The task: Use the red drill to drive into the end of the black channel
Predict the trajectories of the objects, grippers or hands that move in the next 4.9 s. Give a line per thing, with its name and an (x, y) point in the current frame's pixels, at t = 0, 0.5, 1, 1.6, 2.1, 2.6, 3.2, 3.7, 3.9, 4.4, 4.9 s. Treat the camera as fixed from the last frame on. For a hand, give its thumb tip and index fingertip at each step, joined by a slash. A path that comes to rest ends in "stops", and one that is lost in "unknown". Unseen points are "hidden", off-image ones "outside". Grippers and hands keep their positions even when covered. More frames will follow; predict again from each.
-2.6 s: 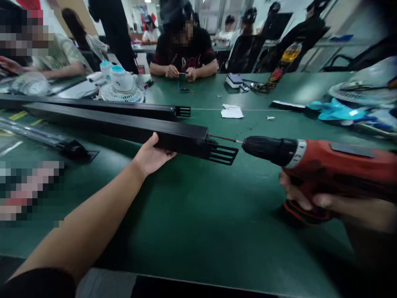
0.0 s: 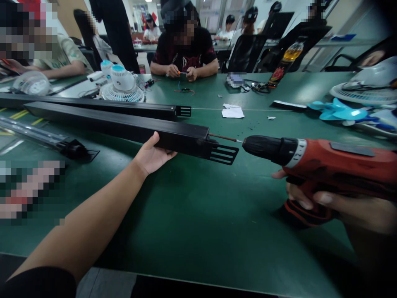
right hand: (318, 197)/(281, 172) (330, 202)/(289, 177) (327, 199)/(288, 175) (317, 193)/(289, 178) (318, 195)/(289, 180) unknown

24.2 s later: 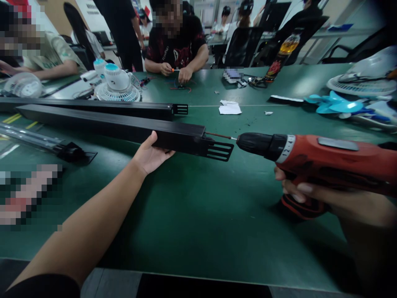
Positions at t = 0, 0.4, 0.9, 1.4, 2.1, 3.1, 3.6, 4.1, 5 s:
right hand: (296, 187)/(281, 173) (295, 187)/(281, 174) (299, 187)/(281, 173) (296, 186)/(281, 174) (294, 185)/(280, 173) (297, 186)/(282, 175) (309, 193)/(282, 173) (304, 189)/(283, 174) (309, 190)/(281, 174)

